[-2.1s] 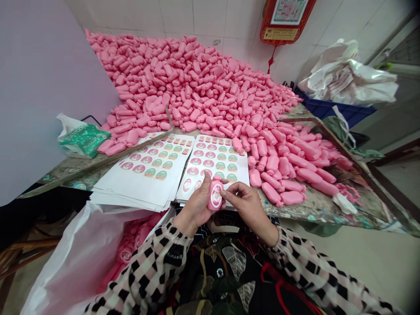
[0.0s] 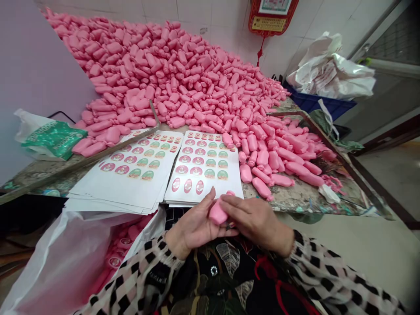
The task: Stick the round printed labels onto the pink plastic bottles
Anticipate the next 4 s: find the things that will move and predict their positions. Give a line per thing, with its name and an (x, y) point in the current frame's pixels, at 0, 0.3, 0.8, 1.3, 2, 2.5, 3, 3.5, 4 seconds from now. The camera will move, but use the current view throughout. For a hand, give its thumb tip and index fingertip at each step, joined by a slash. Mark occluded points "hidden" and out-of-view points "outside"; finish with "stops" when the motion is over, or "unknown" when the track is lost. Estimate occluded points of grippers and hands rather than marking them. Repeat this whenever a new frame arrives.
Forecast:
pink plastic bottle: (220, 211) (183, 215) (188, 198) (187, 196) (188, 195) (191, 211) hidden hidden hidden
left hand: (215, 190)/(234, 199) (196, 208)/(198, 202) (197, 200)/(198, 188) (196, 201)/(197, 187) (197, 201)/(197, 188) (197, 213)/(208, 191) (194, 213)/(207, 193) (194, 212)/(207, 190) (194, 214)/(207, 194)
right hand: (236, 219)/(220, 206) (220, 197)/(212, 191) (207, 181)/(208, 181) (208, 182)/(208, 184) (207, 187)/(208, 189) (207, 187)/(208, 190) (207, 185)/(209, 188) (202, 184)/(208, 188) (204, 177)/(209, 180)

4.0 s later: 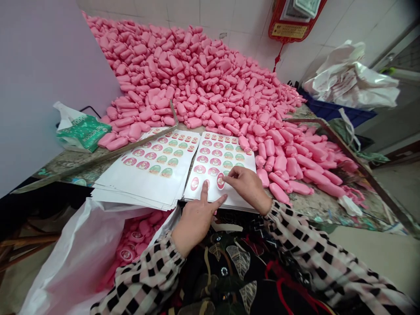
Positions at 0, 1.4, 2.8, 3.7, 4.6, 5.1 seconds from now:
pink plastic bottle: (280, 194) (280, 194) (280, 194) (199, 205) (205, 211) (208, 211)
oval pink printed label: (220, 181) (219, 198) hidden hidden hidden hidden
left hand: (212, 213)/(225, 195) (215, 173)/(230, 179) unknown
right hand: (224, 178)/(229, 182) (226, 194)/(230, 197) (287, 206)/(288, 194) (220, 183)/(217, 183) (214, 183)/(215, 185) (215, 188)/(214, 190)

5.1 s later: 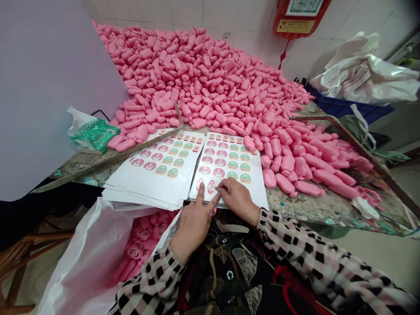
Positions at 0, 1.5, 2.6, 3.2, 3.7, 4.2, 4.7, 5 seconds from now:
pink plastic bottle: (214, 211) hidden (215, 197) (218, 200) (204, 203) (142, 232) hidden hidden
pink plastic bottle: (285, 184) (285, 184) (285, 184) (285, 184) (285, 184) (285, 184) (249, 204) (204, 215)
oval pink printed label: (211, 186) (211, 187) (220, 198) (222, 201) (209, 211) hidden hidden hidden
left hand: (211, 210)/(220, 193) (210, 210)/(220, 193) (213, 177)/(228, 181) (220, 182)/(231, 186) (218, 196)/(217, 191) (158, 227)/(147, 214) (223, 225)/(220, 197) (219, 218)/(218, 210)
right hand: (220, 188)/(220, 190) (214, 182)/(218, 185) (227, 195)/(233, 197) (228, 197)/(232, 199) (242, 195)/(242, 194) (288, 193)/(290, 183) (263, 208)/(256, 199) (218, 198)/(213, 195)

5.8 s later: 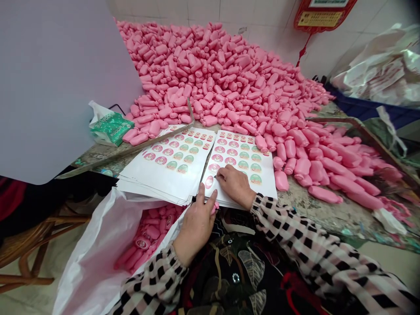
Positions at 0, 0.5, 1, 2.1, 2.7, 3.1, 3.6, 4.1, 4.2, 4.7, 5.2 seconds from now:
pink plastic bottle: (214, 207) hidden hidden hidden hidden hidden (209, 210) (216, 196) (217, 197) (218, 197) (221, 202)
oval pink printed label: (209, 182) (209, 182) (209, 182) (209, 182) (209, 182) (208, 183) (225, 175) (219, 195) (219, 197) (220, 200) (221, 202)
left hand: (213, 209)/(216, 191) (212, 208)/(217, 191) (211, 208)/(218, 191) (211, 208)/(218, 191) (211, 208)/(217, 191) (209, 209)/(217, 192) (216, 209)/(212, 189) (209, 174)/(226, 178) (211, 175)/(228, 179) (212, 175)/(229, 178) (238, 212)/(232, 191)
right hand: (219, 176)/(219, 177) (219, 179)/(218, 181) (217, 183)/(217, 186) (217, 183)/(217, 186) (212, 180)/(217, 183) (210, 179)/(217, 178) (226, 175)/(231, 178) (224, 193)/(230, 195) (224, 194)/(230, 196) (222, 198)/(229, 198) (227, 207)/(228, 206)

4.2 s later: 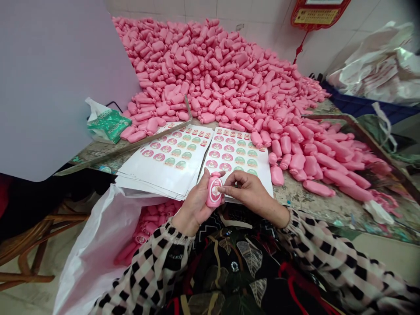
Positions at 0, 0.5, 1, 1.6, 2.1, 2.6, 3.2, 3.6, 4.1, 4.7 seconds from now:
pink plastic bottle: (214, 191) (215, 190) (217, 194) (215, 210) hidden hidden hidden hidden hidden hidden
oval pink printed label: (216, 191) (217, 193) (218, 195) (215, 218) hidden hidden hidden hidden hidden hidden
white sheet of round labels: (234, 160) (234, 160) (234, 160) (234, 160) (234, 160) (234, 160) (235, 162) (237, 157) (235, 162) (226, 160)
left hand: (208, 169)/(225, 173) (209, 169)/(226, 173) (234, 204)/(228, 185) (225, 205)/(224, 200) (155, 209)/(154, 206) (196, 193)/(195, 187) (198, 190)/(200, 185) (212, 178)/(208, 171) (226, 175)/(225, 169) (215, 177)/(213, 169)
right hand: (220, 187)/(226, 190) (219, 191)/(225, 191) (224, 199)/(225, 199) (232, 192)/(236, 187) (276, 172)/(282, 171) (277, 175)/(284, 175) (276, 176)/(284, 173) (276, 175)/(283, 172) (281, 174)/(285, 170) (251, 151)/(246, 146)

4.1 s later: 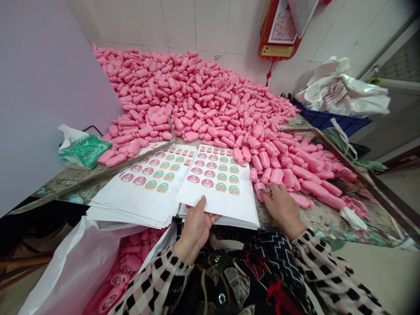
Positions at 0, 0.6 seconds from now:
white sheet of round labels: (217, 181) (208, 181)
left hand: (208, 196)/(207, 189) (196, 201)/(195, 191)
right hand: (263, 190)/(266, 184) (233, 168)/(228, 164)

